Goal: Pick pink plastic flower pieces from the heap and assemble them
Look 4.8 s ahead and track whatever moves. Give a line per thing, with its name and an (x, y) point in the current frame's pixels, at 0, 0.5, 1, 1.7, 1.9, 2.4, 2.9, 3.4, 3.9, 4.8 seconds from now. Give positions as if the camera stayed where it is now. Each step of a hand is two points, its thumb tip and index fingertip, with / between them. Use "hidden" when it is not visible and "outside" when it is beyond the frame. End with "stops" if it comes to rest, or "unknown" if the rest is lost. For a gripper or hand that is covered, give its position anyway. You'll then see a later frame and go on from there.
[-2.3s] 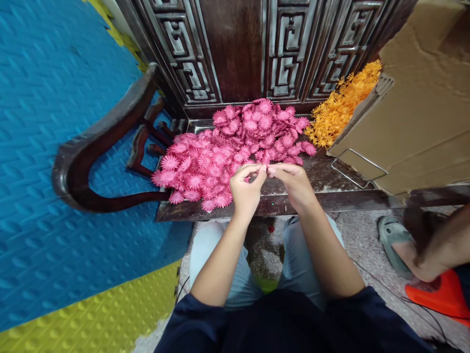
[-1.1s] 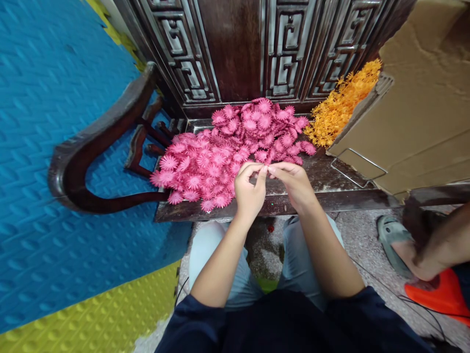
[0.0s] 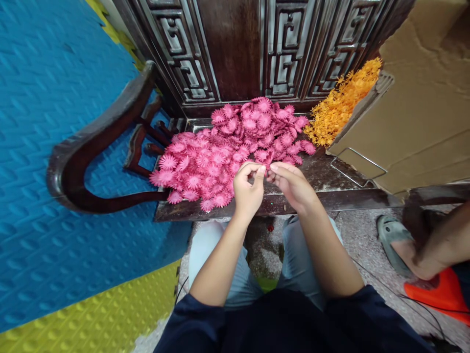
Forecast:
stack of pink plastic flower pieces: (268, 169) (267, 170) (272, 169) (276, 160) (266, 168) (271, 171) (271, 169) (270, 167) stops
left hand: (265, 165)/(267, 174) (263, 167)/(267, 173) (266, 164)/(267, 170) (215, 159)/(221, 171) (232, 159)/(235, 166) (271, 166)/(270, 167) (273, 168)/(269, 168) (268, 166)/(269, 170) (266, 165)/(267, 171) (239, 162)/(238, 159)
right hand: (271, 167)/(269, 169) (264, 168)/(268, 169) (276, 161)/(275, 166) (286, 157)/(287, 158) (275, 162)/(276, 164) (273, 166)/(274, 167) (271, 168)/(270, 169) (271, 168)/(271, 169) (270, 165)/(270, 169) (276, 163)/(276, 161)

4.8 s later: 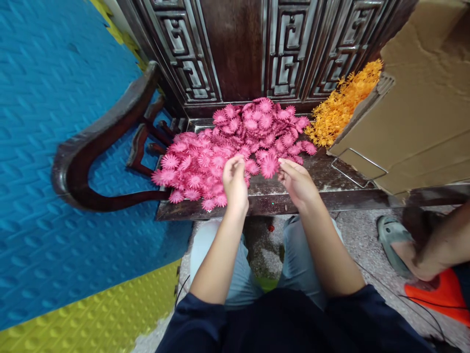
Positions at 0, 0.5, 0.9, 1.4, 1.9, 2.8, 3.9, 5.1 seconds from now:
left hand: (241, 161)/(240, 159) (272, 166)/(271, 166) (274, 168)/(272, 169) (272, 167)/(273, 169) (272, 166)/(273, 170) (263, 165)/(264, 168) (264, 160)/(263, 170) (271, 166)/(269, 169)

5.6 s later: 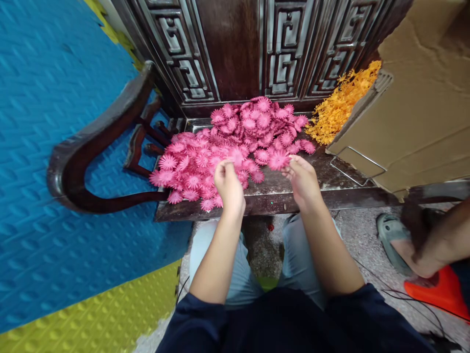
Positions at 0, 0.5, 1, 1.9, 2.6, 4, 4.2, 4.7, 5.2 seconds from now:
stack of pink plastic flower pieces: (278, 160) (267, 168) (270, 168) (268, 170) (269, 167) (269, 172) stops
left hand: (229, 160)/(232, 166) (252, 161)/(250, 160) (268, 166)/(268, 163) (264, 166)/(265, 170) (220, 165)/(223, 170) (268, 166)/(269, 169) (268, 166)/(268, 167) (265, 163)/(267, 169) (257, 164)/(259, 170)
right hand: (286, 159)/(287, 160) (275, 163)/(275, 163) (272, 165)/(271, 163) (269, 168)/(269, 166) (280, 162)/(280, 161) (269, 168)/(269, 168) (270, 166)/(269, 168) (270, 163)/(270, 170) (273, 161)/(275, 168)

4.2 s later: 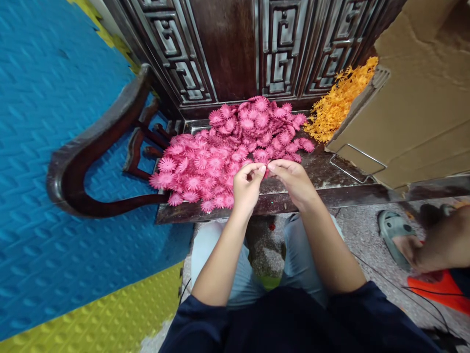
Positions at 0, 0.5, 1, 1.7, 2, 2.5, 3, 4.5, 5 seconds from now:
stack of pink plastic flower pieces: (267, 171) (267, 169) (266, 171) (273, 162) (272, 165) (271, 167) (271, 168) (287, 162) (290, 165)
pink plastic flower piece: hidden hidden hidden hidden hidden hidden hidden (263, 169) (280, 175)
left hand: (266, 165)/(267, 167) (263, 163)/(266, 169) (255, 164)/(257, 170) (215, 161)/(215, 164) (214, 156)/(216, 163) (225, 161)/(226, 163) (239, 159)/(239, 163) (259, 166)/(257, 158) (282, 171)/(278, 167)
right hand: (268, 166)/(267, 167) (268, 163)/(268, 169) (271, 161)/(273, 168) (283, 158)/(285, 159) (280, 159)/(282, 160) (279, 160)/(281, 160) (279, 161)/(280, 160) (291, 161)/(293, 162) (290, 162)/(292, 161)

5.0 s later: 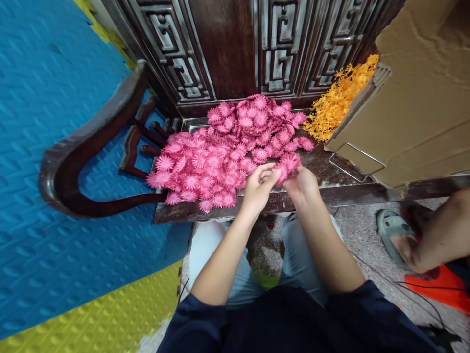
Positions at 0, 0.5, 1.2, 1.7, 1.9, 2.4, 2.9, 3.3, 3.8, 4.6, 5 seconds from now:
stack of pink plastic flower pieces: (289, 164) (280, 164) (274, 164) (275, 173) (278, 176) (274, 180) (273, 180) (273, 178) (270, 181) (272, 181) (281, 174)
pink plastic flower piece: (278, 175) (251, 160) hidden hidden hidden hidden hidden hidden hidden hidden hidden
left hand: (280, 171)/(277, 166) (252, 163)/(245, 157) (265, 166)/(252, 157) (283, 174)/(272, 166) (285, 175)/(274, 167) (278, 168)/(270, 168) (261, 163)/(262, 173) (256, 161)/(255, 165) (257, 161)/(256, 163) (227, 156)/(225, 159) (274, 176)/(272, 176)
right hand: (289, 161)/(291, 160) (285, 164)/(288, 162) (281, 163)/(281, 161) (279, 164)/(281, 164) (284, 162)/(285, 165) (276, 167)/(279, 168) (277, 167)/(278, 168) (282, 171)/(282, 172) (280, 175)/(277, 178) (279, 170)/(276, 169) (284, 166)/(282, 162)

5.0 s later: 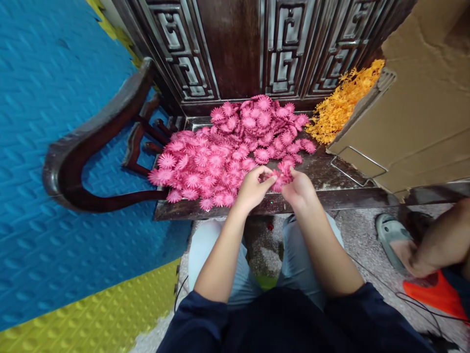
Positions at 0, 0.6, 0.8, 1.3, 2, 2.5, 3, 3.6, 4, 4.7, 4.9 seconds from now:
stack of pink plastic flower pieces: (283, 175) (274, 168) (270, 167) (274, 171) (271, 172) (267, 171) (267, 170) (271, 168) (271, 167) (284, 159) (280, 156)
pink plastic flower piece: hidden hidden hidden hidden hidden hidden hidden hidden hidden (263, 172) (273, 178)
left hand: (276, 177)/(275, 177) (218, 162)/(209, 155) (250, 161)/(250, 158) (273, 167)/(273, 169) (267, 169)/(269, 168) (268, 162)/(266, 169) (269, 161)/(266, 167) (267, 161)/(264, 168) (259, 160)/(258, 169) (254, 169)/(255, 168) (268, 171)/(269, 175)
right hand: (287, 167)/(285, 163) (282, 164)/(284, 164) (276, 162)/(279, 165) (273, 163)/(272, 166) (272, 163)/(272, 167) (269, 166)/(269, 167) (269, 165)/(268, 168) (276, 161)/(276, 167) (281, 159)/(278, 168) (292, 154)/(293, 158) (289, 157)/(290, 159)

